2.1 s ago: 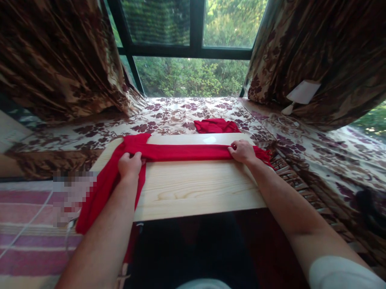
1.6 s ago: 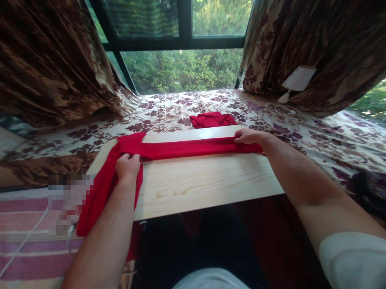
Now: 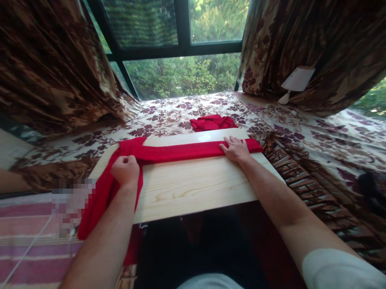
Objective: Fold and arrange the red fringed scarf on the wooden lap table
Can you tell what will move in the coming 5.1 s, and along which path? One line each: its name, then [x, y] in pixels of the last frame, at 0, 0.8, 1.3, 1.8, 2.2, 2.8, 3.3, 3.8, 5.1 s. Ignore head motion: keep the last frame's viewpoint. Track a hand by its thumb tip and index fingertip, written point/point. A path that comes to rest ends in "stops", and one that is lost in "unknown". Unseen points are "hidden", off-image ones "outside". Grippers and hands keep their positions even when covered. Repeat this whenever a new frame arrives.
red fringed scarf: [184, 151] [187, 152] [185, 152] [180, 146] [179, 146] [190, 145] [192, 145] stops
left hand: [131, 158]/[133, 159] [160, 155]/[155, 152] [152, 150]/[147, 151] unknown
right hand: [220, 145]/[224, 138] [220, 145]/[224, 139] [220, 145]/[223, 139] [204, 140]/[209, 134] [200, 141]/[205, 135] [201, 141]/[205, 135] [201, 141]/[205, 136] [202, 141]/[205, 135] [205, 142]/[209, 135]

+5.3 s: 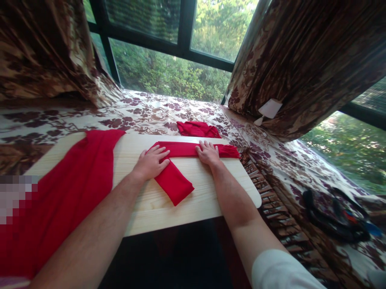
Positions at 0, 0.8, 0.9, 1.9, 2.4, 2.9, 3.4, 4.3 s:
red fringed scarf: [180, 149] [183, 151] [182, 150] [180, 159] [177, 173] [176, 178] [172, 183] [170, 181]
right hand: [197, 147]/[201, 141] [223, 155]/[226, 152] [225, 155]/[227, 153] [163, 187]/[158, 183] [190, 178]/[191, 174] [209, 197]/[213, 195] [149, 256]/[163, 239] [185, 187]/[182, 188]

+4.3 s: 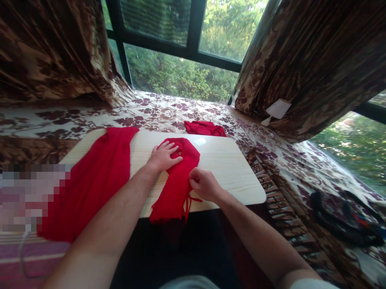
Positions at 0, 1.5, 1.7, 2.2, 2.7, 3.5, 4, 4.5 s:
red fringed scarf: [179, 174] [175, 177] [177, 178] [178, 180] [168, 170] [166, 169] [169, 164] [170, 163]
left hand: [182, 158]/[178, 146] [177, 265]/[181, 255] outside/[180, 280] outside [137, 140]/[151, 136] [152, 143]/[146, 139] [152, 128]/[149, 123] [150, 135]/[145, 127]
right hand: [193, 180]/[190, 181] [178, 166]/[178, 168] stops

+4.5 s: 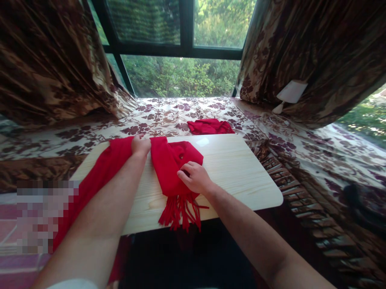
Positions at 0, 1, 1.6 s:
red fringed scarf: [173, 169] [180, 171] [181, 171]
left hand: [151, 142]/[146, 135] [161, 157]/[164, 150] [162, 156]/[164, 153]
right hand: [178, 171]/[182, 175] [210, 152]/[209, 152] [206, 154]/[204, 155]

